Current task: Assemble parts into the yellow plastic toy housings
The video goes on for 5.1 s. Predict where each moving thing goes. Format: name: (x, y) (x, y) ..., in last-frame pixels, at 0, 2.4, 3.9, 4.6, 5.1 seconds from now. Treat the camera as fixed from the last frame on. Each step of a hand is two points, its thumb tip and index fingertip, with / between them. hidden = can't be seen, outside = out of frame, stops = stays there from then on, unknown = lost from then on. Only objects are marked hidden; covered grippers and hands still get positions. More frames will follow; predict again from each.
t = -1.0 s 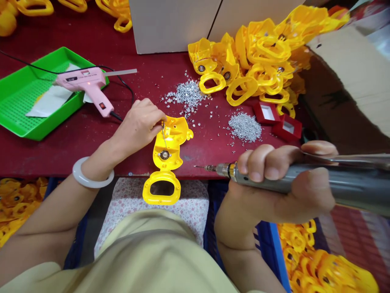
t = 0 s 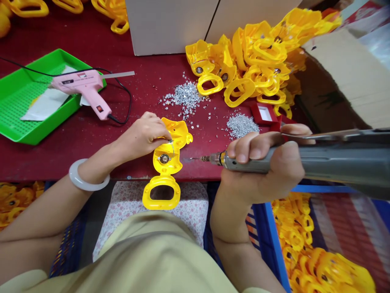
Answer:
yellow plastic toy housing with loop handle: (166, 160) (169, 161) (184, 148) stops
grey electric screwdriver: hidden (261, 75) outside stops
left hand: (170, 139)/(169, 142) (172, 136)/(169, 144) (159, 154)/(171, 139) (167, 152)/(174, 148) (172, 149)/(177, 151)
right hand: (285, 140)/(289, 133) (180, 102)/(182, 98) (182, 147)/(177, 147) (189, 168)/(190, 166) (200, 159)/(197, 159)

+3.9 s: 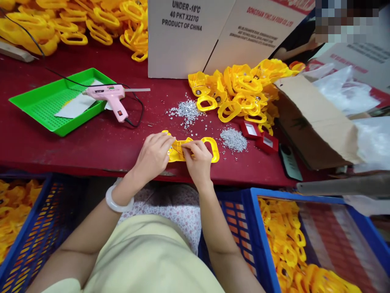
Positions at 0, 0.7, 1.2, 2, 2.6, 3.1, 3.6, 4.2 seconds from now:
left hand: (166, 151)/(176, 140) (173, 150)/(178, 148) (177, 148)/(180, 151) (172, 152)/(176, 155) (182, 155)/(181, 154) (181, 159)/(180, 159) (180, 163)/(175, 166) (179, 162)/(175, 167)
right hand: (185, 147)/(181, 148) (190, 166)/(190, 165) (199, 157)/(197, 157) (193, 148)/(194, 151) (184, 149)/(187, 152) (188, 155)/(188, 159) (199, 150)/(199, 154) (196, 151)/(196, 155)

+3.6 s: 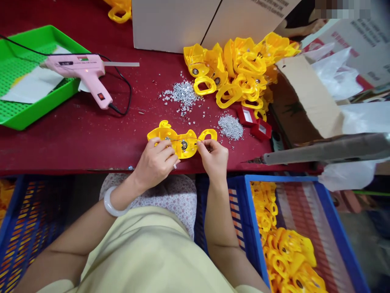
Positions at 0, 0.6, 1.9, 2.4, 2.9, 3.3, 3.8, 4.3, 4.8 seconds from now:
left hand: (179, 158)/(173, 161) (178, 157)/(173, 162) (179, 158)/(173, 162) (177, 159)/(176, 160) (177, 159)/(182, 156) (177, 159)/(181, 156) (177, 159)/(181, 154) (177, 158)/(180, 154) (181, 174)/(181, 160)
right hand: (199, 142)/(198, 146) (194, 142)/(195, 146) (200, 154)/(191, 145) (184, 155)/(181, 154) (188, 157)/(186, 153) (184, 156)/(181, 153) (181, 157)/(181, 153) (180, 158)/(180, 155) (183, 160)/(183, 153)

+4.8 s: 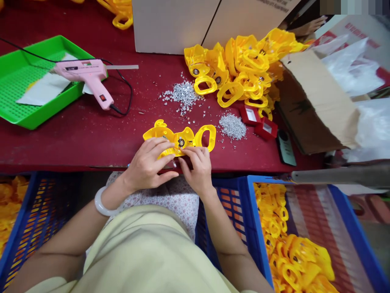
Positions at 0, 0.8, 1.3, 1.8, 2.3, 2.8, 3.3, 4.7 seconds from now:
yellow plastic toy housing with loop handle: (181, 141) (181, 140) (180, 141) (192, 139) (146, 148) (147, 149) (149, 149) (48, 158)
pink hot glue gun: (89, 73) (89, 73) (89, 73) (89, 73) (89, 73) (89, 73) (89, 73) (89, 82)
left hand: (177, 172)/(177, 158) (178, 151)/(174, 152) (162, 130)/(163, 119) (168, 158)/(159, 152) (171, 154)/(168, 149) (170, 151)/(170, 150) (172, 149)/(169, 146) (93, 140)/(101, 136)
right hand: (182, 158)/(181, 152) (177, 156)/(176, 150) (187, 160)/(187, 150) (186, 169)/(188, 156) (175, 152)/(167, 150) (170, 137)/(169, 134) (176, 136)/(176, 139) (93, 94)/(107, 98)

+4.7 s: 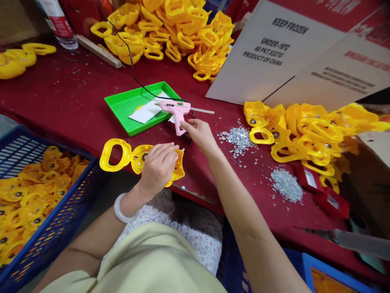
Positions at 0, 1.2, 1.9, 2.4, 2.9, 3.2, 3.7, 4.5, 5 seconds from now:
yellow plastic toy housing with loop handle: (144, 160) (118, 151) (118, 152) (118, 150) (129, 153) (133, 154) (134, 154) stops
pink hot glue gun: (177, 112) (183, 146) (184, 149) (189, 154) (176, 111) (173, 109) stops
left hand: (176, 157)/(182, 156) (149, 133)/(151, 135) (149, 133)/(151, 135) (148, 132)/(150, 136) (158, 143)/(162, 142) (164, 148)/(167, 149) (168, 152)/(168, 153) (167, 155)/(167, 159) (167, 154)/(167, 159)
right hand: (180, 121)/(183, 124) (178, 158)/(186, 167) (176, 163)/(183, 179) (184, 170)/(194, 185) (170, 117)/(175, 125) (182, 117)/(183, 121) (177, 150)/(177, 150) (177, 160)/(177, 163) (177, 160)/(177, 163)

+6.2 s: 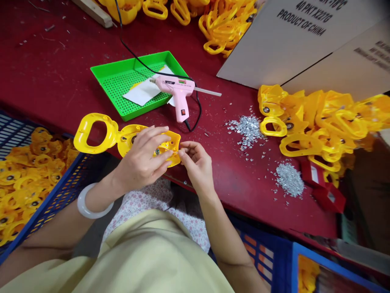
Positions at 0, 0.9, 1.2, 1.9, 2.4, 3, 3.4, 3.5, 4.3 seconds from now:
yellow plastic toy housing with loop handle: (130, 141) (131, 141) (131, 141) (133, 141) (135, 140) (136, 153) (20, 44) (26, 47) (26, 47)
pink hot glue gun: (177, 89) (177, 89) (177, 89) (177, 89) (177, 89) (177, 89) (177, 89) (177, 89) (201, 104)
green plastic tray lined with paper: (141, 84) (141, 84) (141, 84) (141, 84) (141, 84) (141, 84) (141, 84) (141, 84) (166, 106)
left hand: (168, 160)/(175, 159) (170, 168)/(174, 154) (171, 167)/(175, 155) (170, 166)/(175, 153) (143, 164)/(143, 129) (139, 149)/(150, 127) (58, 51)/(18, 14) (66, 52)/(31, 18) (130, 111)/(127, 99)
right hand: (179, 151)/(181, 146) (177, 150)/(174, 141) (174, 153)/(171, 142) (180, 146)/(173, 137) (204, 165)/(199, 157) (204, 173)/(198, 165) (202, 173)/(196, 166) (203, 172)/(196, 165) (198, 129)/(202, 128)

